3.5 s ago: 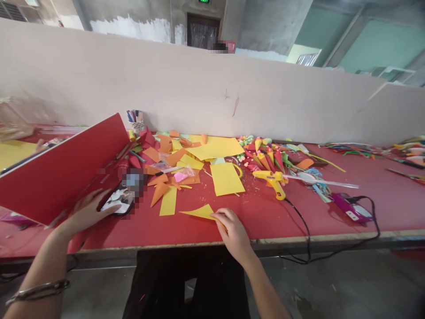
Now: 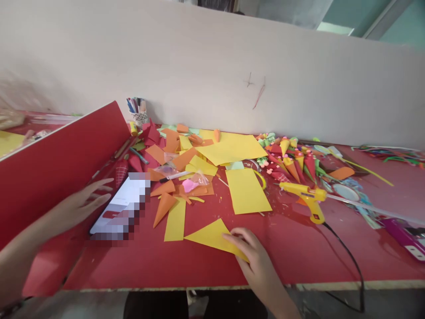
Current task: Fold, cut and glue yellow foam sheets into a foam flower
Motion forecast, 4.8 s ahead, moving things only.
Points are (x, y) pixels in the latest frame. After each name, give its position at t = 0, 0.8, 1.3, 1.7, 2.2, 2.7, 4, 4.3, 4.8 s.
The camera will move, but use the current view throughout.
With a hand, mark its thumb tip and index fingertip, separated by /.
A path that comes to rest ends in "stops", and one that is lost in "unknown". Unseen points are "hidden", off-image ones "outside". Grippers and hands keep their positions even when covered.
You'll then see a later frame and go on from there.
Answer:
left hand: (109, 191)/(111, 182) (132, 178)/(133, 173) (133, 178)/(132, 174) (136, 188)/(132, 168) (134, 192)/(127, 167) (194, 261)/(199, 227) (212, 256)/(203, 231) (208, 255)/(203, 227) (202, 250)/(203, 224)
right hand: (243, 254)/(223, 236) (243, 253)/(223, 235) (244, 253)/(224, 235) (244, 253)/(224, 235) (244, 253)/(223, 236) (244, 252)/(221, 233) (237, 245)/(219, 238) (234, 245)/(217, 238) (237, 241)/(219, 230)

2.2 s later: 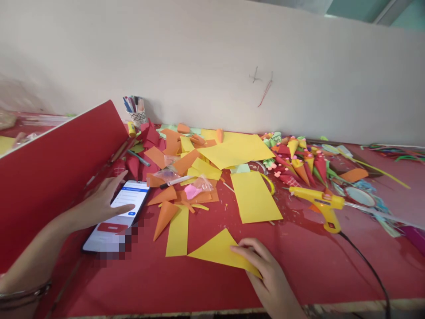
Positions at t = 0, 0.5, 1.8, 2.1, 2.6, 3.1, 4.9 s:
creased yellow square sheet: (222, 249) (219, 253) (223, 261) (221, 258) (221, 255) (222, 253) (225, 275)
left hand: (132, 201)/(124, 173) (200, 284)/(205, 242) (220, 278)/(209, 245) (215, 275)/(208, 241) (209, 270)/(209, 237) (207, 266)/(208, 237) (209, 296)/(220, 286)
right hand: (255, 270)/(231, 250) (256, 271)/(230, 249) (248, 265)/(228, 255) (245, 265)/(226, 255) (248, 258)/(227, 246) (253, 263)/(227, 244) (251, 292)/(240, 283)

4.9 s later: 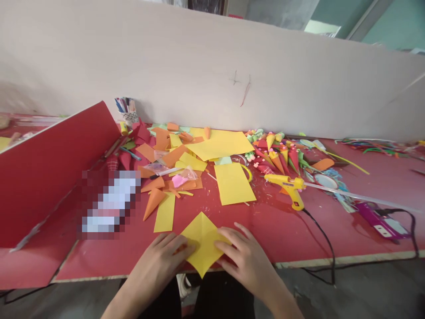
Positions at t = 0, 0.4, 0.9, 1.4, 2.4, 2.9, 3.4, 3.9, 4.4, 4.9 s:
creased yellow square sheet: (203, 243) (202, 231) (202, 230) (202, 229) (202, 229) (202, 226) (203, 231) (204, 231) (204, 233) (204, 249)
left hand: (188, 257)/(198, 250) (188, 244)/(188, 243) (189, 236)/(183, 236) (187, 229)/(180, 236) (177, 239)/(196, 233) (173, 240)/(196, 232) (174, 240)/(197, 232) (173, 240)/(197, 231) (197, 248)/(207, 228) (204, 231)/(197, 237)
right hand: (223, 254)/(214, 248) (217, 240)/(216, 247) (216, 231)/(220, 241) (216, 229)/(222, 239) (216, 226)/(219, 235) (181, 273)/(179, 244) (222, 262)/(214, 243) (238, 259)/(233, 244) (211, 243)/(206, 228) (211, 231)/(214, 240)

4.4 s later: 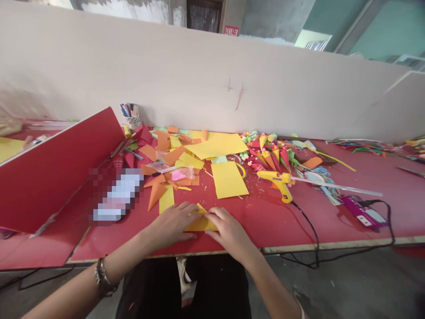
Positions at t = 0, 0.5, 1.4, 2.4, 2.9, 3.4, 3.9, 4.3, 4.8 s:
creased yellow square sheet: (201, 222) (200, 231) (197, 232) (197, 238) (191, 240) (193, 234) (201, 224) (197, 209) (195, 208)
left hand: (195, 234)/(203, 217) (200, 215)/(194, 221) (195, 224)/(183, 235) (188, 225)/(173, 243) (185, 217)/(183, 226) (184, 215)/(187, 219) (188, 214)/(180, 224) (187, 207)/(178, 225) (180, 212)/(181, 198)
right hand: (208, 230)/(203, 217) (206, 216)/(209, 224) (207, 220)/(206, 227) (206, 253)/(198, 218) (202, 255)/(195, 224) (204, 245)/(196, 218) (208, 215)/(209, 224) (215, 220)/(208, 205) (219, 218)/(211, 215)

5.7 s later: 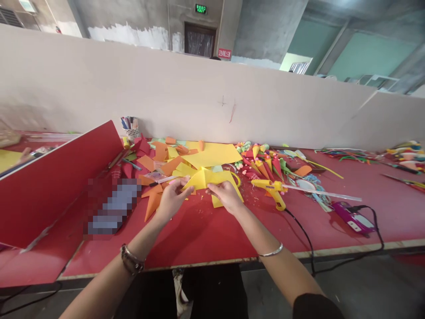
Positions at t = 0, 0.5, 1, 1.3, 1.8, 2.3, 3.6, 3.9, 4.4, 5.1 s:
creased yellow square sheet: (203, 179) (202, 173) (201, 181) (200, 180) (199, 185) (199, 185) (199, 185) (199, 185) (200, 185) (197, 189)
left hand: (193, 188)/(188, 191) (202, 182)/(201, 188) (200, 190)/(201, 192) (200, 190)/(199, 192) (199, 193)/(199, 193) (200, 188)/(196, 197) (204, 194)/(203, 194) (203, 189)/(202, 195) (203, 189)/(204, 196) (200, 186)/(196, 196)
right hand: (209, 183)/(208, 181) (205, 180)/(204, 184) (202, 189)/(201, 193) (202, 189)/(201, 190) (202, 190)/(201, 185) (200, 193)/(197, 188) (203, 189)/(204, 188) (204, 188)/(204, 189) (204, 186)/(203, 189) (203, 187)/(204, 196)

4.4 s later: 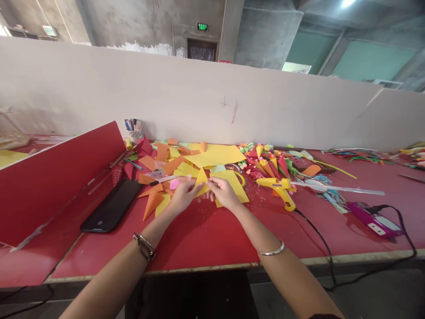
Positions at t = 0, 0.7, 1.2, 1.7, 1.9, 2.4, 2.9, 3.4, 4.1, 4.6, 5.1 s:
creased yellow square sheet: (202, 182) (199, 185) (199, 189) (199, 191) (199, 190) (197, 191) (200, 193) (203, 196) (202, 188) (200, 183) (201, 183)
left hand: (205, 185)/(206, 194) (202, 182)/(197, 194) (203, 182)/(197, 193) (200, 178)/(198, 195) (200, 178)/(199, 194) (199, 179)/(199, 185) (196, 176)/(193, 191) (200, 179)/(198, 194) (200, 179)/(195, 192) (200, 183)/(199, 196) (204, 187)/(203, 197)
right hand: (206, 182)/(205, 186) (205, 183)/(207, 193) (204, 183)/(201, 193) (203, 185)/(201, 198) (201, 187)/(202, 201) (202, 195)/(199, 180) (204, 187)/(206, 190) (204, 187)/(210, 189) (209, 182)/(203, 177) (207, 184)/(206, 187) (208, 182)/(209, 183)

